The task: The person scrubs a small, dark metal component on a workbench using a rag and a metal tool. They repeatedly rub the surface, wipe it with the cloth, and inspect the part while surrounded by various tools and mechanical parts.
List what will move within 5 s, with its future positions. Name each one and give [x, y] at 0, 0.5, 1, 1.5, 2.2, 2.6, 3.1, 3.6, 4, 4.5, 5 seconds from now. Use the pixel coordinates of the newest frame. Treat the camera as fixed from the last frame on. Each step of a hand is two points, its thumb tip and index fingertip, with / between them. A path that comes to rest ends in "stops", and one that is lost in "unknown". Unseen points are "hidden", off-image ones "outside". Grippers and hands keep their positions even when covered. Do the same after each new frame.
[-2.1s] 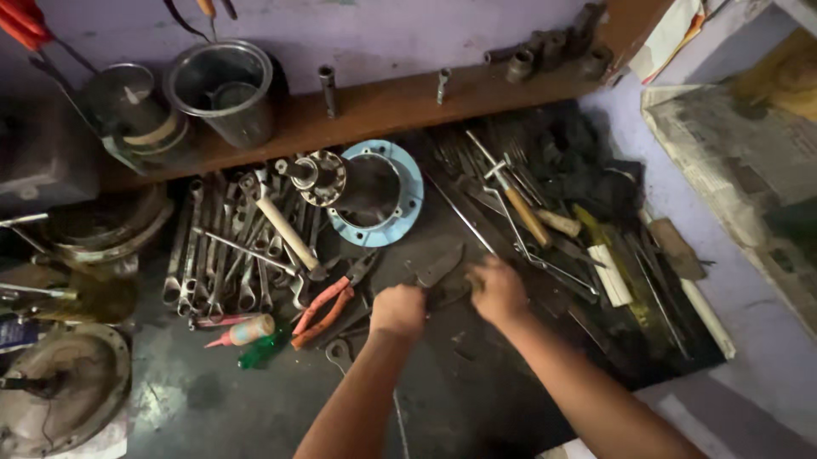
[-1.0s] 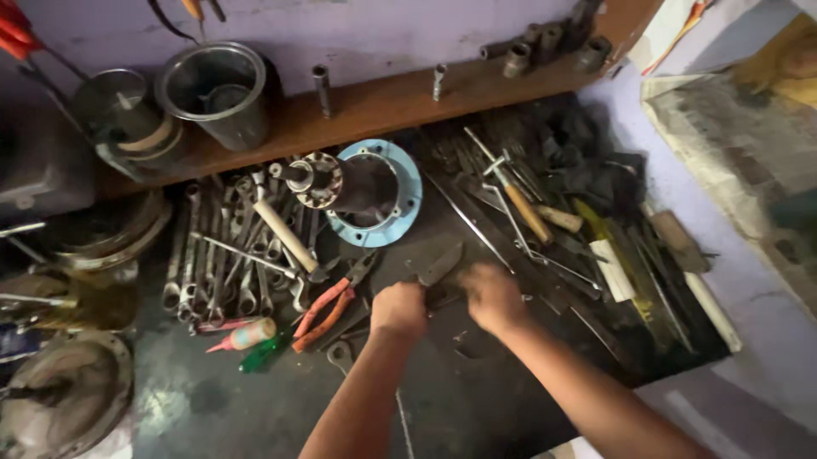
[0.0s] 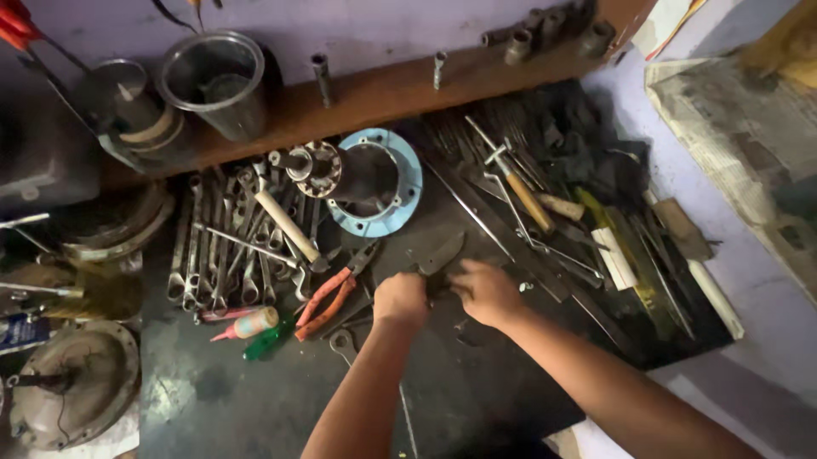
small dark abrasive rag: [456, 279] [463, 260] [447, 278] [469, 266] [468, 266] [471, 266] [449, 271] [451, 271] [448, 269] [452, 273] [469, 265]
right hand: [455, 288]/[450, 274] [462, 256]/[458, 244] [459, 293]/[445, 281] [471, 275]/[463, 261] [475, 276]/[462, 262] [469, 265]/[467, 254] [457, 279]/[448, 269] [457, 280]/[442, 265] [450, 269]/[442, 257] [458, 280]/[445, 274] [469, 268]/[463, 252]

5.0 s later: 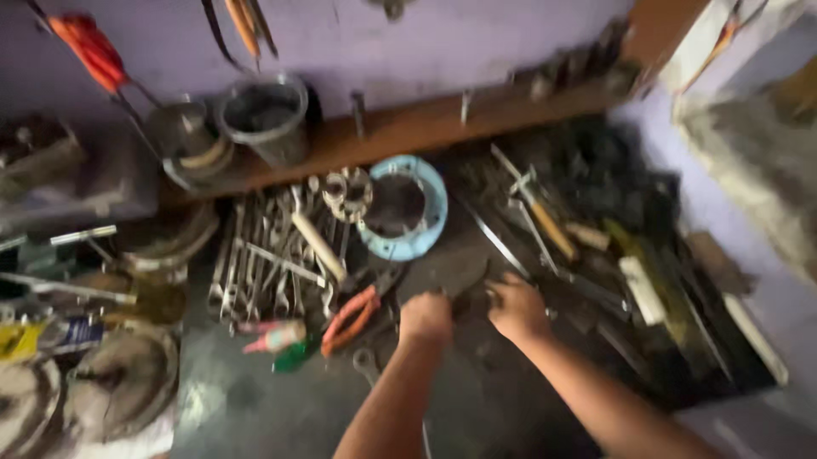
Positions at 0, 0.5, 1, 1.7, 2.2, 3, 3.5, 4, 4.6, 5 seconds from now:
dark metal shear blade: [465, 307] [462, 307] [471, 315] [462, 313] [461, 319] [459, 309] [469, 308] [459, 296] [450, 312] [442, 322]
small dark abrasive rag: [493, 295] [478, 297] [501, 294] [470, 302] [482, 301] [479, 305] [527, 285] [488, 282] [471, 304] [500, 286]
left hand: [439, 314]/[439, 314] [441, 312]/[441, 314] [443, 318]/[444, 317] [444, 316]/[443, 316] [437, 318]/[438, 318] [437, 312]/[436, 313] [445, 328]/[441, 321] [438, 322]/[441, 316] [431, 324]/[434, 311] [417, 306]/[416, 308]
right hand: [493, 297]/[487, 281] [487, 310]/[474, 290] [502, 304]/[493, 286] [482, 318]/[465, 303] [480, 300]/[476, 289] [479, 314]/[472, 302] [521, 279]/[520, 268] [485, 280]/[481, 270] [484, 317]/[467, 306] [498, 286]/[493, 279]

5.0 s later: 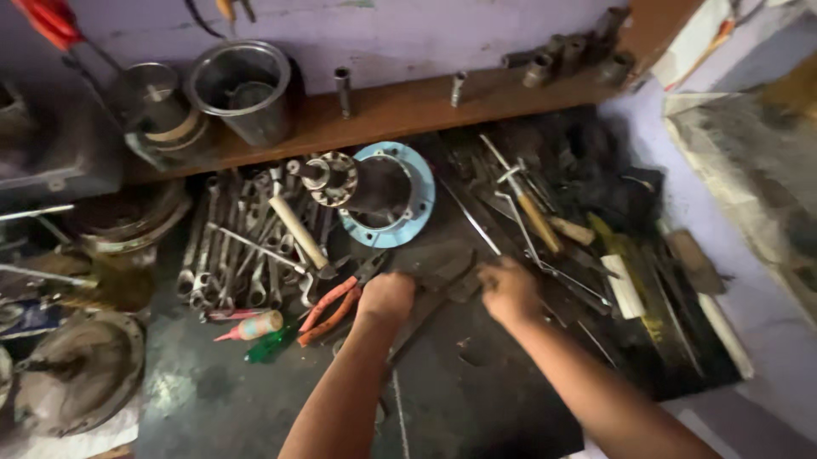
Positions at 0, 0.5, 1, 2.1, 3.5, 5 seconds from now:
dark metal shear blade: [426, 312] [430, 302] [437, 306] [439, 299] [430, 315] [417, 319]
dark metal shear blade: [426, 284] [421, 279] [413, 298] stops
small dark abrasive rag: [486, 278] [455, 285] [454, 289] [490, 275] [452, 297] [470, 290]
left hand: [402, 295]/[401, 298] [413, 296]/[413, 290] [418, 309]/[419, 311] [419, 325]/[418, 317] [412, 332]/[414, 322] [385, 332]/[390, 319]
right hand: [484, 278]/[480, 271] [460, 278]/[456, 267] [462, 291]/[452, 285] [489, 275]/[487, 268] [461, 299]/[447, 285] [472, 292]/[469, 281]

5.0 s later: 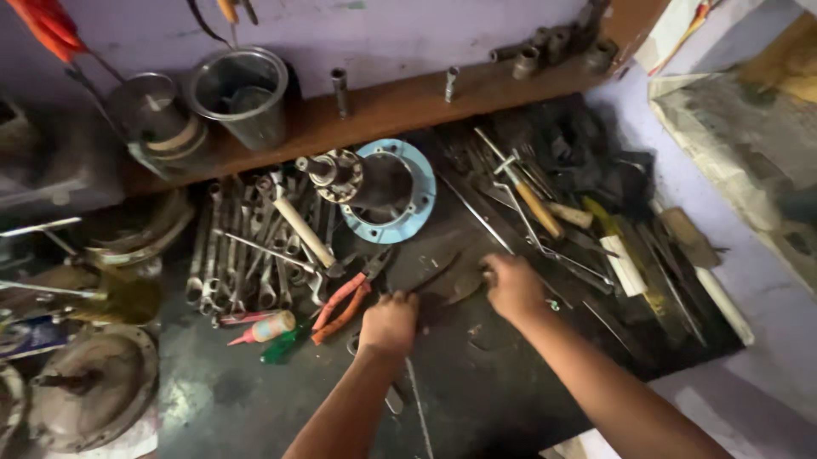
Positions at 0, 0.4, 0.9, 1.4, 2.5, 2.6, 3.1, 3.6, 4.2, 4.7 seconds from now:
dark metal shear blade: [437, 305] [435, 313] [447, 307] [428, 314] [462, 314] [452, 321] [462, 304] stops
small dark abrasive rag: [488, 273] [479, 286] [482, 290] [455, 315] [501, 285] [473, 312] [496, 277] [489, 288] [499, 296] [486, 294]
left hand: [407, 319]/[410, 305] [413, 335]/[392, 332] [359, 294]/[386, 314] [345, 301]/[370, 289] [437, 346]/[437, 350] [440, 343]/[440, 347] [439, 332]/[434, 336] [436, 333]/[434, 335] [440, 333]/[436, 334] [443, 324]/[438, 326]
right hand: [490, 275]/[486, 264] [476, 283]/[473, 277] [470, 282]/[468, 279] [454, 311]/[451, 311] [494, 276]/[490, 270] [475, 315]/[463, 305] [504, 275]/[495, 267] [485, 290]/[481, 280] [488, 311]/[490, 306] [484, 300]/[481, 279]

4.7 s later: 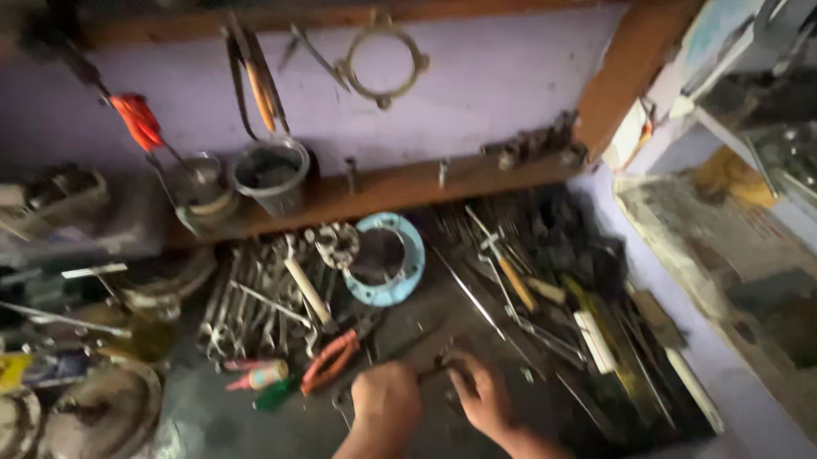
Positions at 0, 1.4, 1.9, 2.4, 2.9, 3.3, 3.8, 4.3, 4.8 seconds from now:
dark metal shear blade: [428, 374] [434, 367] [418, 369] [431, 365] [423, 371] [434, 368] [445, 363] [447, 362] [441, 358]
small dark abrasive rag: [452, 363] [467, 341] [432, 356] [464, 343] [431, 356] [451, 358] [475, 340] [467, 344] [459, 340]
left hand: [410, 390]/[407, 392] [409, 390]/[406, 381] [407, 379]/[401, 378] [404, 387]/[401, 378] [410, 388]/[403, 382] [420, 377]/[419, 373] [429, 377]/[425, 380] [429, 379]/[423, 379] [422, 371]/[416, 372]
right hand: [450, 369]/[448, 350] [477, 333]/[471, 326] [433, 365]/[427, 356] [459, 344]/[459, 338] [444, 368]/[429, 351] [455, 372]/[439, 353] [469, 362]/[452, 356] [464, 376]/[466, 347] [456, 407]/[462, 337]

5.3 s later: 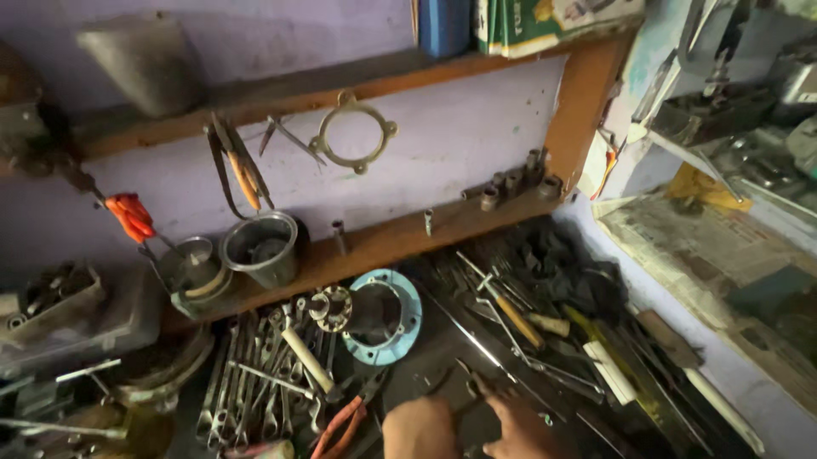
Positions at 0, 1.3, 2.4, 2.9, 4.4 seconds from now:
dark metal shear blade: [461, 411] [472, 409] stops
right hand: [489, 454]/[483, 382] outside/[487, 388] [497, 438]/[471, 378] [498, 450]/[476, 388] [487, 451]/[480, 383]

